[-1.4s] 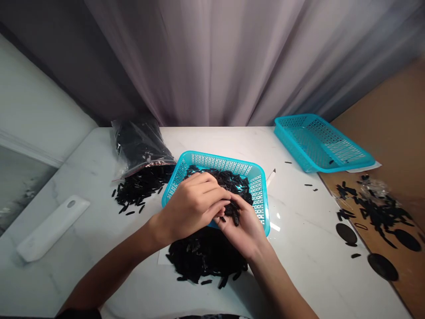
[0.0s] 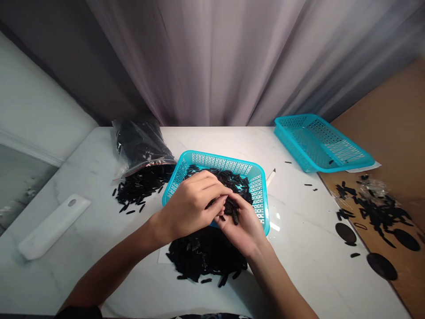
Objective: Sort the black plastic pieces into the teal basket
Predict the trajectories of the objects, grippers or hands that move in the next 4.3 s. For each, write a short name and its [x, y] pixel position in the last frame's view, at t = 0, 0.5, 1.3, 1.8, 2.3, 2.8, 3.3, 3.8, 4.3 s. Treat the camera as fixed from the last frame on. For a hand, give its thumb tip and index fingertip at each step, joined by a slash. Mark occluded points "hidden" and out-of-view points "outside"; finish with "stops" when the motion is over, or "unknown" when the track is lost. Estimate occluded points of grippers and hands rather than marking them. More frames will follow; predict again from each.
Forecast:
left hand: [225, 195]/[233, 195] [224, 195]/[229, 199] [223, 195]/[229, 200] [223, 195]/[227, 197] [228, 196]/[228, 198] [229, 200]/[225, 204] [236, 209]/[231, 209] [229, 199]/[232, 199] [224, 194]/[231, 193]

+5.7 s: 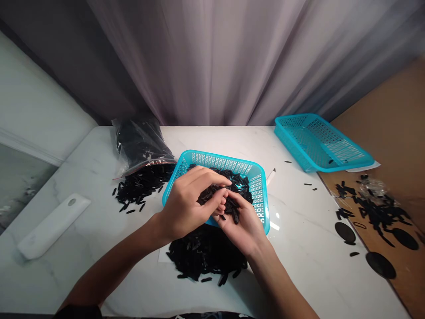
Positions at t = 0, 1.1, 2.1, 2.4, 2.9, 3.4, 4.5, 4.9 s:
left hand: [224, 187]/[229, 185] [224, 191]/[229, 189] [226, 197]/[237, 202] [223, 189]/[232, 194] [225, 203]/[231, 210] [225, 201]/[226, 204] [223, 186]/[221, 179] [228, 211]/[232, 209]

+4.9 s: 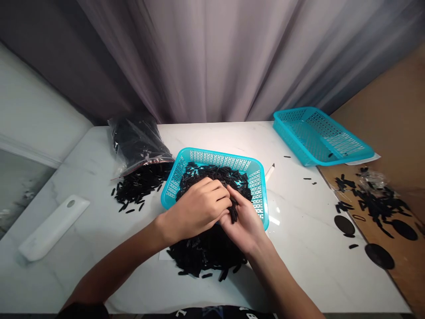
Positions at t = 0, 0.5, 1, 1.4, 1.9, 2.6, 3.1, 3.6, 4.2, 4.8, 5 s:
left hand: [226, 208]/[230, 206] [229, 196]/[228, 184] [224, 197]/[219, 175] [221, 197]/[219, 176] [224, 196]/[217, 174] [218, 188]/[215, 161] [215, 183]/[213, 159] [216, 180]/[207, 162] [226, 205]/[232, 207] [227, 207]/[233, 206] [230, 204]/[238, 206]
right hand: [226, 187]/[231, 191] [225, 188]/[224, 186] [225, 189]/[221, 186] [225, 188]/[222, 186] [225, 188]/[224, 185] [223, 189]/[222, 188] [224, 189]/[222, 188] [224, 189]/[222, 188] [224, 186]/[223, 183] [224, 187]/[226, 189] [223, 187]/[229, 191]

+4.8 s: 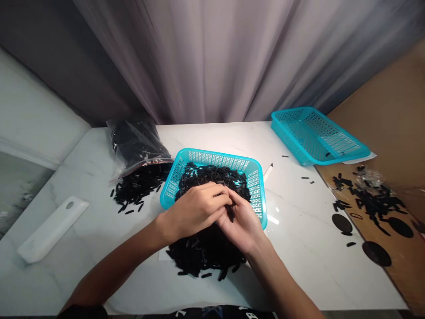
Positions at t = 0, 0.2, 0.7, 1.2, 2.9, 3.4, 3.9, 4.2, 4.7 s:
teal basket with black pieces: [214, 183] [214, 183] [214, 183] [214, 183] [214, 183] [214, 183] [214, 183] [214, 165] [220, 153]
handful of black plastic pieces: [230, 211] [230, 214] [232, 266] [235, 214] hidden hidden hidden hidden hidden
rounded heap of black plastic pieces: [206, 248] [206, 248] [206, 248] [209, 256] [213, 242] [201, 236] [189, 229] stops
loose pile of black plastic pieces: [138, 183] [138, 183] [138, 183] [138, 183] [138, 183] [138, 183] [152, 183] [149, 185] [158, 179]
left hand: [226, 206]/[232, 205] [228, 203]/[237, 205] [224, 266]/[236, 257] [199, 289]/[196, 224] [214, 253]/[210, 209] [173, 238]/[171, 217] [152, 207]/[132, 185] [144, 203]/[129, 184] [155, 175]/[146, 159]
right hand: [223, 187]/[225, 188] [221, 187]/[228, 191] [219, 230]/[223, 235] [229, 200]/[221, 197] [219, 223]/[211, 213] unknown

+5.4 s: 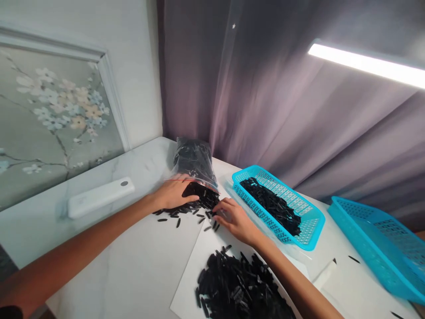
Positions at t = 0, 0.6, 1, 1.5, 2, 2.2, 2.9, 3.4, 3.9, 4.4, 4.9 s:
loose pile of black plastic pieces: [198, 199] [192, 199] [193, 201] [192, 203] [193, 212] [192, 216] [193, 217] stops
left hand: [198, 195]/[195, 178] [193, 188]/[193, 179] [194, 188]/[193, 179] [194, 193]/[194, 184] [192, 221]/[192, 208] [193, 226]/[194, 205] [198, 195]/[187, 193] [197, 194]/[190, 183] [196, 209]/[189, 205] [198, 202]/[189, 188] [198, 197]/[187, 187]
right hand: [215, 213]/[213, 211] [190, 184]/[200, 174] [193, 182]/[196, 174] [192, 188]/[194, 180] [191, 211]/[196, 205] [191, 220]/[194, 208] [194, 194]/[197, 185] [192, 196]/[191, 188] [191, 206]/[194, 201] [188, 192]/[188, 183] [188, 193]/[186, 184]

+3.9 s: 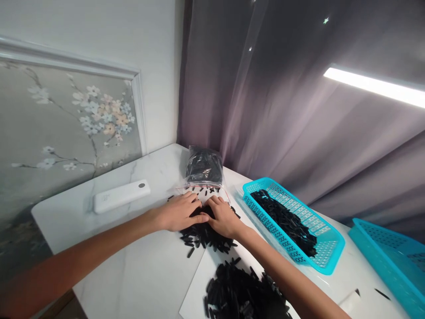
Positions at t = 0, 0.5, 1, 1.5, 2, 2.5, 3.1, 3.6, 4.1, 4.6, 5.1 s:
clear zip bag of black pieces: [205, 167] [205, 167] [205, 167] [205, 167] [205, 167] [205, 170] [211, 140] [207, 157] [207, 156] [207, 157] [208, 152]
left hand: [208, 216]/[200, 212] [209, 210]/[200, 195] [210, 204]/[198, 193] [204, 232]/[200, 216] [204, 205]/[202, 200] [185, 180]/[181, 179] [196, 96]/[194, 100] [193, 99]/[191, 105] [195, 157]/[197, 152] [194, 162]/[195, 160] [196, 167]/[197, 164]
right hand: [202, 213]/[205, 209] [199, 199]/[199, 190] [199, 200]/[198, 191] [203, 222]/[203, 215] [207, 201]/[203, 198] [230, 194]/[234, 190] unknown

